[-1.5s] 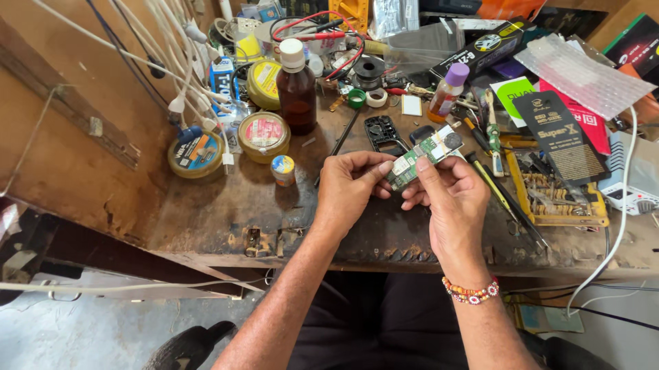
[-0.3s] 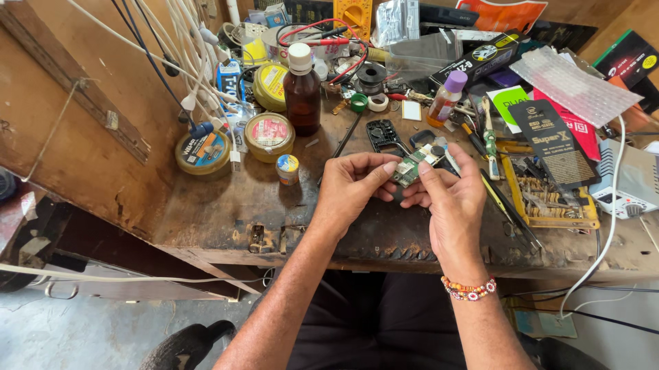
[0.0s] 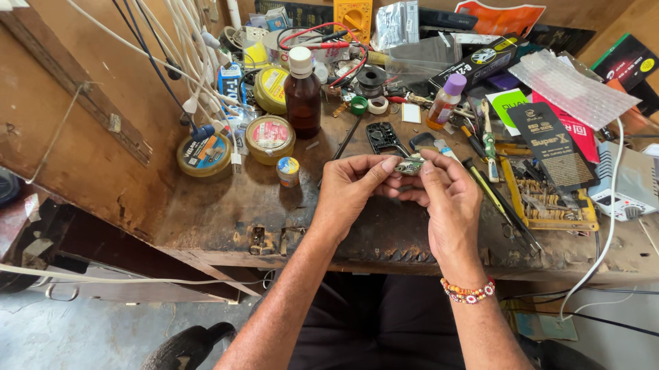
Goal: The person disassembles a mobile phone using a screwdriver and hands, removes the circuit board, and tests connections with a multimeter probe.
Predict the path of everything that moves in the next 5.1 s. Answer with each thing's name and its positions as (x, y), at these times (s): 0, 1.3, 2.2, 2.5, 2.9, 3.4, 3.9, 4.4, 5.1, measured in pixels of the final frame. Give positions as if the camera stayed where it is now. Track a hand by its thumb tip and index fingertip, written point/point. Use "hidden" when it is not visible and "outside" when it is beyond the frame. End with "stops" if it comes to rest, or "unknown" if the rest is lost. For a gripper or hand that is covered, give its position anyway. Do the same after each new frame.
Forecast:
green phone circuit board: (411, 165) (420, 154) (405, 161) (395, 159) (375, 178) (387, 156) (374, 152) stops
white charging cable: (129, 280) (129, 280) (129, 280) (129, 280) (129, 280) (129, 280) (129, 280) (129, 280) (93, 235)
left hand: (389, 161)/(398, 160) (392, 175)/(396, 153) (396, 174)/(392, 162) (389, 169)/(386, 156) (345, 173)/(346, 155) (355, 165)/(353, 145) (359, 177)/(357, 157) (389, 186)/(391, 153) (30, 158)/outside
right hand: (428, 164)/(420, 152) (417, 171)/(432, 146) (410, 175)/(414, 157) (402, 176)/(406, 156) (388, 184)/(389, 163) (402, 156)/(403, 149) (417, 151)/(411, 155) (398, 159)/(398, 154) (0, 276)/(29, 251)

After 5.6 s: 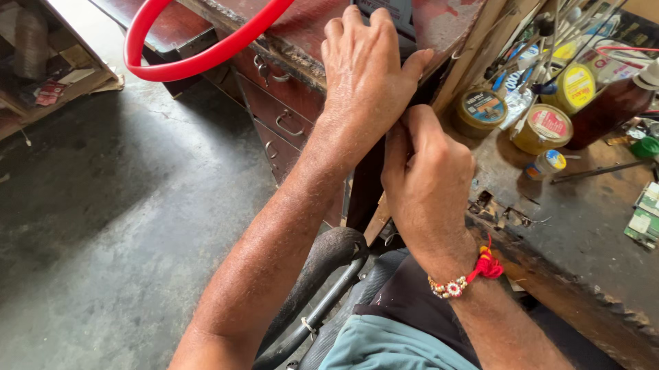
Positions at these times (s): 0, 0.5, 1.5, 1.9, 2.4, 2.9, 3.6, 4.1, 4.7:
green phone circuit board: (647, 214) (647, 214) (617, 194) (637, 211) (628, 208) (641, 192) (638, 200) stops
white charging cable: (419, 145) (383, 158) (591, 291) (596, 304) (583, 303) stops
left hand: (429, 54)/(383, 28) (412, 46)/(367, 11) outside/(632, 180) outside/(648, 198) outside outside outside outside outside
right hand: (394, 118)/(403, 133) (397, 183)/(403, 187) outside outside outside outside outside outside outside

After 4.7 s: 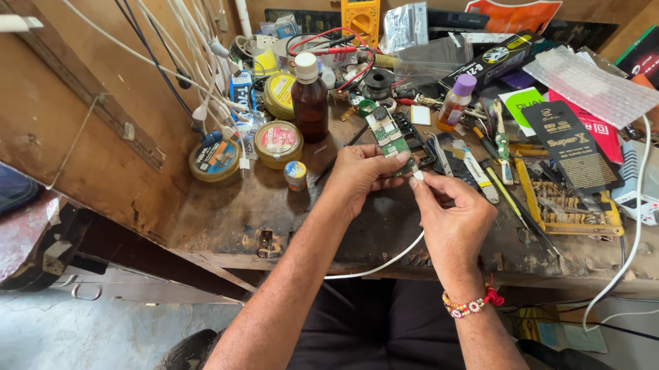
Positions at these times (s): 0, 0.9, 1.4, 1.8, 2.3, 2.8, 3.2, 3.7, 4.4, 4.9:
left hand: (404, 157)/(402, 156) (402, 155)/(401, 156) (404, 156)/(401, 161) (405, 158)/(402, 163) (411, 151)/(410, 160) (396, 147)/(412, 136) (394, 148)/(414, 136) (395, 150)/(417, 140) (392, 143)/(412, 139) (394, 150)/(395, 143)
right hand: (416, 179)/(421, 172) (412, 179)/(418, 174) (414, 180)/(419, 176) (416, 179)/(420, 178) (419, 179)/(424, 180) (401, 183)/(413, 177) (399, 185)/(409, 187) (395, 189)/(407, 188) (394, 186)/(407, 191) (405, 176)/(410, 185)

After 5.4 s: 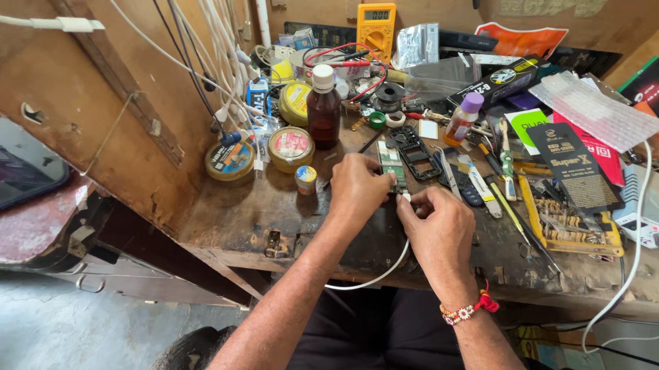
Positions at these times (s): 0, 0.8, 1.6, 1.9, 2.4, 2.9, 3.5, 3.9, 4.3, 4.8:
red multimeter probe: (349, 64) (349, 64) hidden hidden (325, 1) (369, 4) (443, 9) (463, 47) (459, 66) (459, 91)
black multimeter probe: (349, 57) (349, 57) hidden hidden hidden hidden hidden hidden hidden outside
left hand: (391, 175)/(380, 173) (386, 113)/(381, 105) (368, 53)/(371, 46) (365, 54)/(370, 45) (367, 35)/(368, 31) outside outside (367, 31)/(372, 17) (364, 62)/(374, 53) (386, 1)/outside
right hand: (399, 199)/(414, 207) (420, 159)/(427, 167) (434, 159)/(436, 163) (430, 158)/(435, 159) (421, 122)/(431, 117) (469, 19)/(433, 53) (461, 16)/(452, 25) (488, 44)/(457, 53) (472, 73)/(454, 74) (462, 97)/(447, 96)

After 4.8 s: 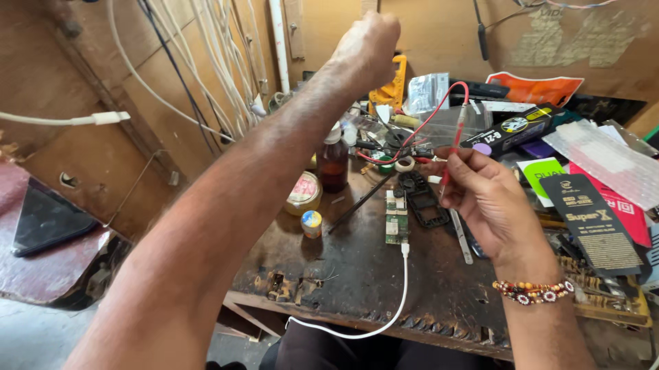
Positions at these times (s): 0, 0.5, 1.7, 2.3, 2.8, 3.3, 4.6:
red multimeter probe: (454, 149) (443, 186) (432, 224) (430, 226) (432, 225) stops
black multimeter probe: (378, 8) (368, 167) (359, 200) (358, 201) (364, 190) stops
left hand: (385, 62)/(386, 46) (385, 172)/(380, 160) (376, 216)/(369, 206) (375, 216)/(366, 203) (381, 202)/(370, 187) (381, 204)/(371, 192) (381, 203)/(373, 192)
right hand: (453, 159)/(440, 156) (430, 202)/(425, 201) (414, 232)/(413, 226) (415, 233)/(414, 227) (415, 232)/(416, 227) (422, 227)/(421, 223) (420, 232)/(419, 228)

